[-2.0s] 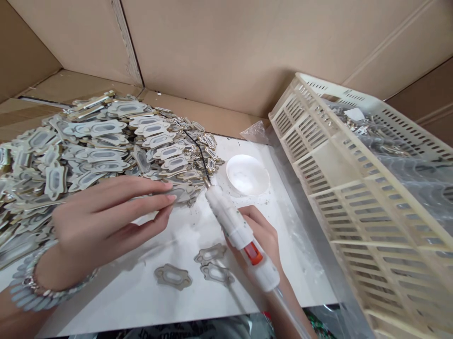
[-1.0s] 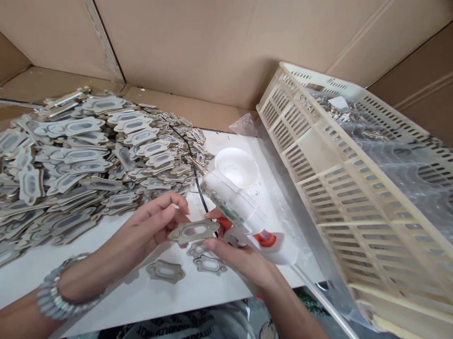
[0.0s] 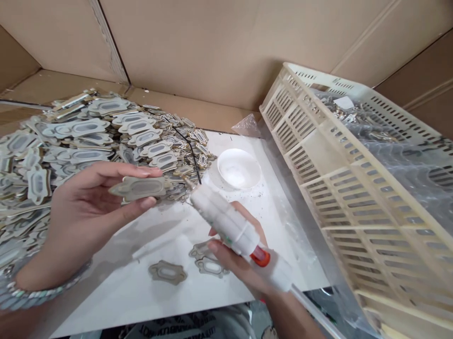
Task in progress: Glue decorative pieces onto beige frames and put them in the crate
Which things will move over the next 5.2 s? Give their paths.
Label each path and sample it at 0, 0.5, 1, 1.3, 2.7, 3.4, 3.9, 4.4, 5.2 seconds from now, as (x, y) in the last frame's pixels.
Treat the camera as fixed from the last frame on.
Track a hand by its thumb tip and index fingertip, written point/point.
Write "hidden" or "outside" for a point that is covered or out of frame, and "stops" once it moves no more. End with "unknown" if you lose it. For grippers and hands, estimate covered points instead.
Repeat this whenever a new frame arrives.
white hot glue gun: (237, 233) (221, 240) (224, 237) (229, 230) (250, 219) (251, 219) (250, 218) (225, 238) (214, 238)
beige ornate frame: (139, 188) (142, 193) (137, 189) (133, 191) (105, 97) (115, 106) stops
beige ornate frame: (168, 272) (168, 272) (168, 272) (168, 272) (168, 272) (166, 226) (164, 194) (153, 188) (152, 187)
left hand: (157, 196)/(146, 176) (159, 196)/(146, 183) (155, 194)/(140, 181) (153, 197)/(135, 183) (122, 100)/(98, 69) unknown
right hand: (206, 237)/(212, 239) (205, 242)/(205, 246) (205, 240)/(213, 248) (206, 231)/(216, 238) (222, 222)/(232, 239) (222, 222)/(225, 231) (221, 223)/(227, 235) (214, 232)/(212, 240) (211, 239)/(205, 238)

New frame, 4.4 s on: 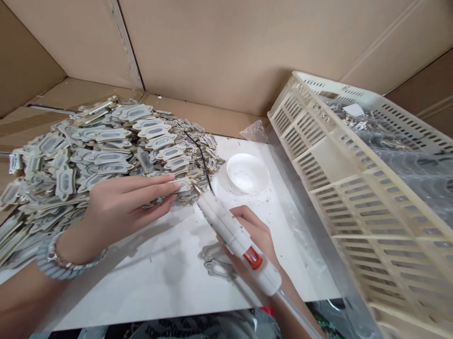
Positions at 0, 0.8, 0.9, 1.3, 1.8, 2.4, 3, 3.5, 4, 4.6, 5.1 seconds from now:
white hot glue gun: (236, 240) (225, 240) (225, 240) (224, 241) (226, 241) (239, 229) (260, 218) (260, 228) (244, 237) (230, 245) (229, 245)
beige ornate frame: (168, 188) (167, 188) (167, 188) (165, 189) (165, 190) (168, 193) (215, 234) (212, 255) (170, 189) (163, 192) (161, 195)
right hand: (224, 234)/(223, 241) (222, 241)/(216, 239) (222, 240)/(216, 240) (222, 241)/(216, 240) (222, 238)/(219, 243) (228, 225)/(229, 234) (220, 237)/(215, 219) (225, 264)/(215, 249) unknown

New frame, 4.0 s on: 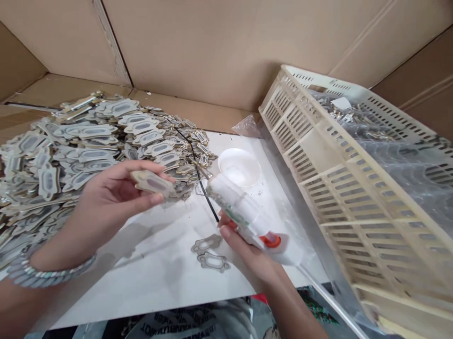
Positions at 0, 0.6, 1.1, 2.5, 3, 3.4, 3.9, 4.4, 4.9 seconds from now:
white hot glue gun: (233, 229) (221, 238) (220, 238) (233, 226) (245, 222) (248, 222) (252, 216) stops
beige ornate frame: (154, 183) (147, 186) (145, 189) (147, 185) (104, 145) (114, 149) stops
beige ornate frame: (206, 244) (206, 244) (206, 244) (206, 244) (206, 244) (206, 244) (206, 244) (202, 237) (193, 221)
left hand: (167, 196)/(164, 171) (163, 192)/(156, 174) (163, 192)/(153, 184) (159, 189)/(154, 189) (124, 147)/(96, 120) (130, 152)/(110, 132) (198, 252)/(206, 242) (189, 244)/(210, 242) (193, 229)/(200, 222)

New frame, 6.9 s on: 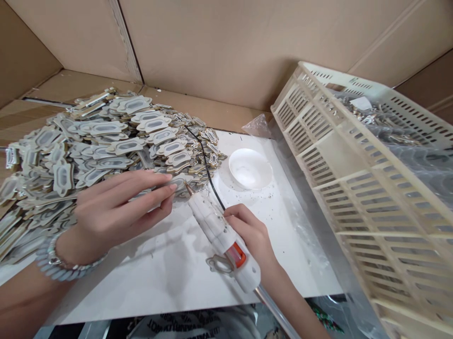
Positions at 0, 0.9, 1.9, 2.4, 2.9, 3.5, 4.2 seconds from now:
white hot glue gun: (222, 237) (225, 235) (256, 226) (248, 247) (252, 231) (232, 241) (233, 242)
beige ornate frame: (167, 186) (167, 184) (207, 240) (203, 275) (170, 186) (163, 190) (161, 193)
left hand: (170, 190)/(175, 195) (168, 188)/(170, 192) (202, 216)/(213, 229) (199, 269)/(216, 282) (179, 197)/(169, 176) (174, 197)/(152, 192) (172, 195)/(155, 199)
right hand: (221, 240)/(220, 237) (227, 236)/(224, 239) (213, 245)/(218, 227) (204, 280)/(215, 273) (221, 235)/(229, 242) (222, 242)/(223, 249) (224, 238)/(224, 248)

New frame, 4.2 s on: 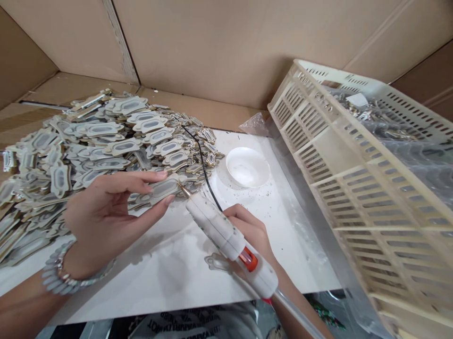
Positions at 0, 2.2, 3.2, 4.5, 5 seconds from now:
white hot glue gun: (230, 240) (258, 218) (226, 241) (241, 229) (250, 220)
beige ornate frame: (157, 192) (124, 142) stops
beige ornate frame: (219, 263) (216, 246) (164, 184) (168, 190) (204, 228)
left hand: (168, 194)/(152, 199) (212, 245)/(223, 244) (166, 197)/(168, 197) (170, 200)/(171, 200) (198, 238)/(186, 233)
right hand: (221, 236)/(222, 246) (230, 218)/(239, 228) (221, 234)/(220, 243) (224, 225)/(226, 231) (213, 233)/(214, 234)

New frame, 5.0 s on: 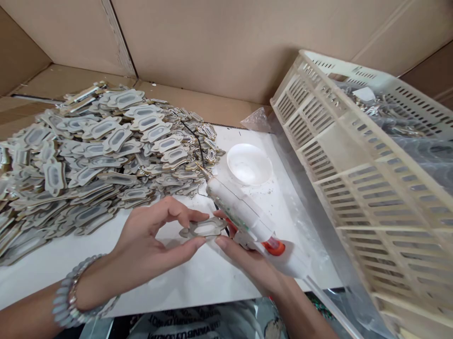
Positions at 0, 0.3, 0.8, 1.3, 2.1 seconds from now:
white hot glue gun: (251, 219) (256, 223) (271, 225) (260, 235) (237, 250)
beige ornate frame: (204, 228) (204, 234) (202, 231) (155, 180) (157, 182)
left hand: (197, 238)/(184, 233) (202, 215)/(198, 220) (194, 226)/(205, 219) (161, 194)/(163, 174) (161, 196)/(156, 159)
right hand: (213, 233)/(213, 234) (213, 238)/(222, 238) (224, 235)/(228, 225) (220, 239)/(230, 246) (215, 245)/(229, 257)

